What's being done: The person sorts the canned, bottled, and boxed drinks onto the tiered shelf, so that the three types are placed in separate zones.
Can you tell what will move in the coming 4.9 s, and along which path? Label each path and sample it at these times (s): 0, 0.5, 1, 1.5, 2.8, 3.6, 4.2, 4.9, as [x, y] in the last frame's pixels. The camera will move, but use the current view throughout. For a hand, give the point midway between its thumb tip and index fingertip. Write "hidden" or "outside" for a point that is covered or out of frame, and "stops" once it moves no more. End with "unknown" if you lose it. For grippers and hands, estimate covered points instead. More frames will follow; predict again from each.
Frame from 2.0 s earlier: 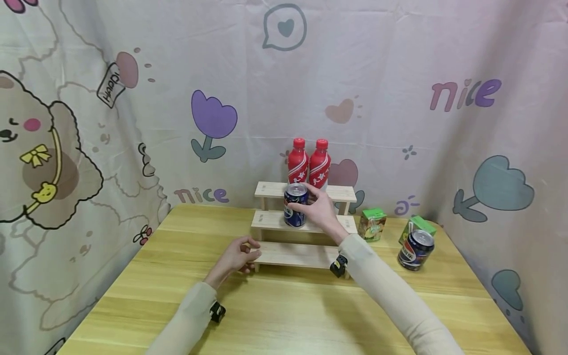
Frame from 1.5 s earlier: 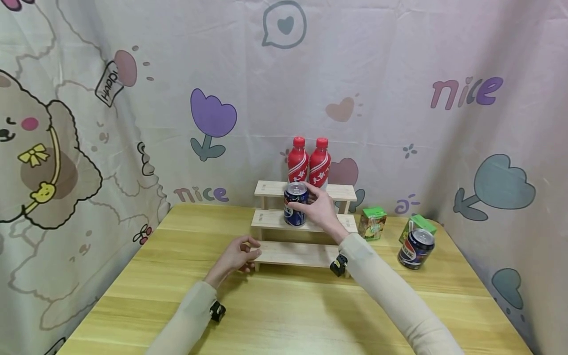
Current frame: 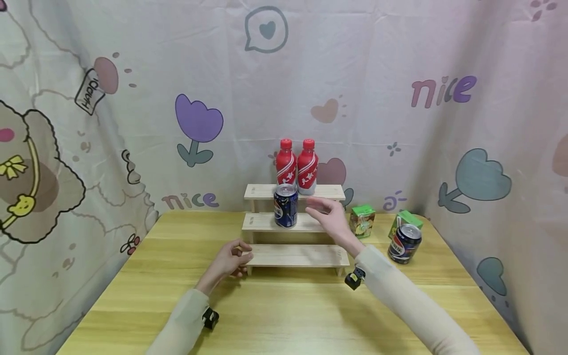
blue Pepsi can: [405, 245] [405, 245] [405, 245] [405, 245] [404, 244] [404, 244] [402, 245] [387, 242]
right hand: [302, 205] [320, 216] [345, 223] [368, 218] [409, 225] [407, 235] [402, 235] [390, 230]

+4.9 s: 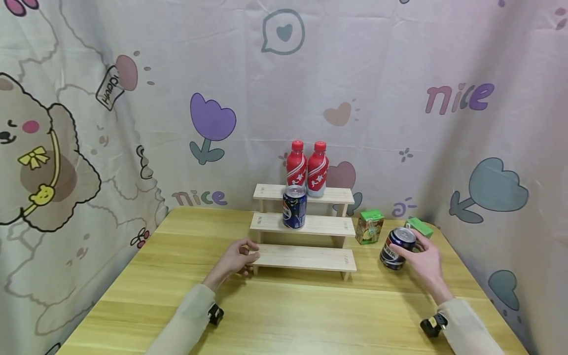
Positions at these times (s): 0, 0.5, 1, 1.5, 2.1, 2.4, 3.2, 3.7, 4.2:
blue Pepsi can: [397, 248] [391, 243] [385, 240] [375, 238] [357, 232] [349, 228] [333, 211] [324, 210] [319, 209]
right hand: [399, 237] [392, 232] [385, 228] [374, 226] [353, 220] [345, 215] [326, 200] [316, 199] [313, 199]

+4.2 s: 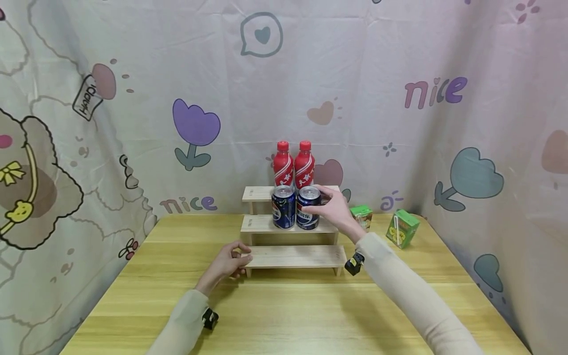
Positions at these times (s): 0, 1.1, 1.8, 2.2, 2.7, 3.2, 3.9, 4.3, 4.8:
right hand: [301, 198] [300, 195] [315, 201] [335, 199] [352, 204] [361, 209] [360, 210] stops

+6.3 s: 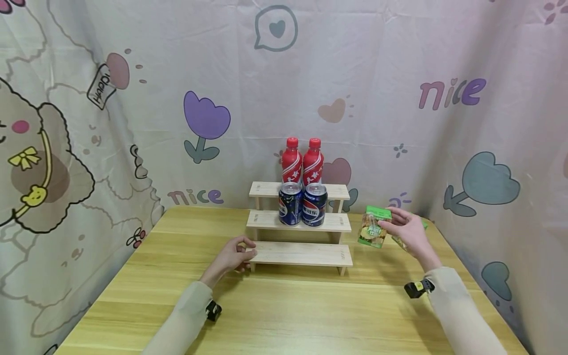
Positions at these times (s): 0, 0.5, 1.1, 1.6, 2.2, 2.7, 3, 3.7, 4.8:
green and orange juice box: [374, 227] [370, 230] [359, 235] [341, 238] [329, 238] [316, 240] [307, 241] [293, 241] [288, 241]
right hand: [379, 216] [375, 219] [362, 224] [346, 226] [332, 228] [317, 231] [308, 231] [293, 231] [288, 230]

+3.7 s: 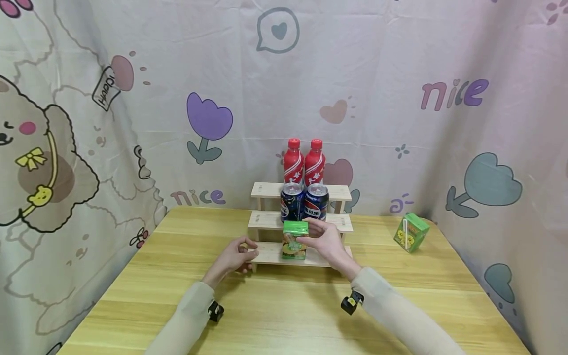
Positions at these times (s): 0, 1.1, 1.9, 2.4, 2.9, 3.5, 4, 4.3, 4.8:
right hand: [294, 231] [289, 230] [290, 230] [290, 229] [297, 231] [327, 228] [355, 230] [375, 230] [409, 231]

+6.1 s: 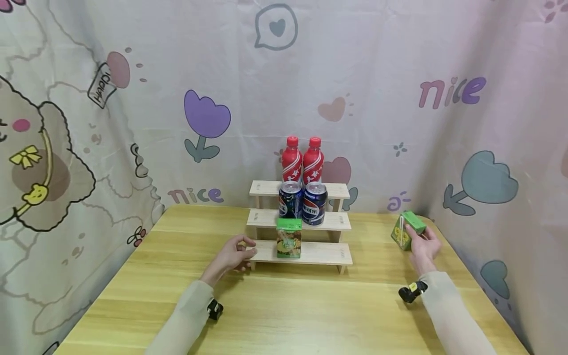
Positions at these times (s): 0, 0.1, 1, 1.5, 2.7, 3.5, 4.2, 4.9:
green juice box with straw: [407, 230] [406, 231] [380, 225] [370, 226] [349, 234] [334, 237] [323, 238] [316, 239]
right hand: [412, 225] [411, 225] [391, 220] [379, 220] [358, 226] [340, 229] [328, 230] [320, 230]

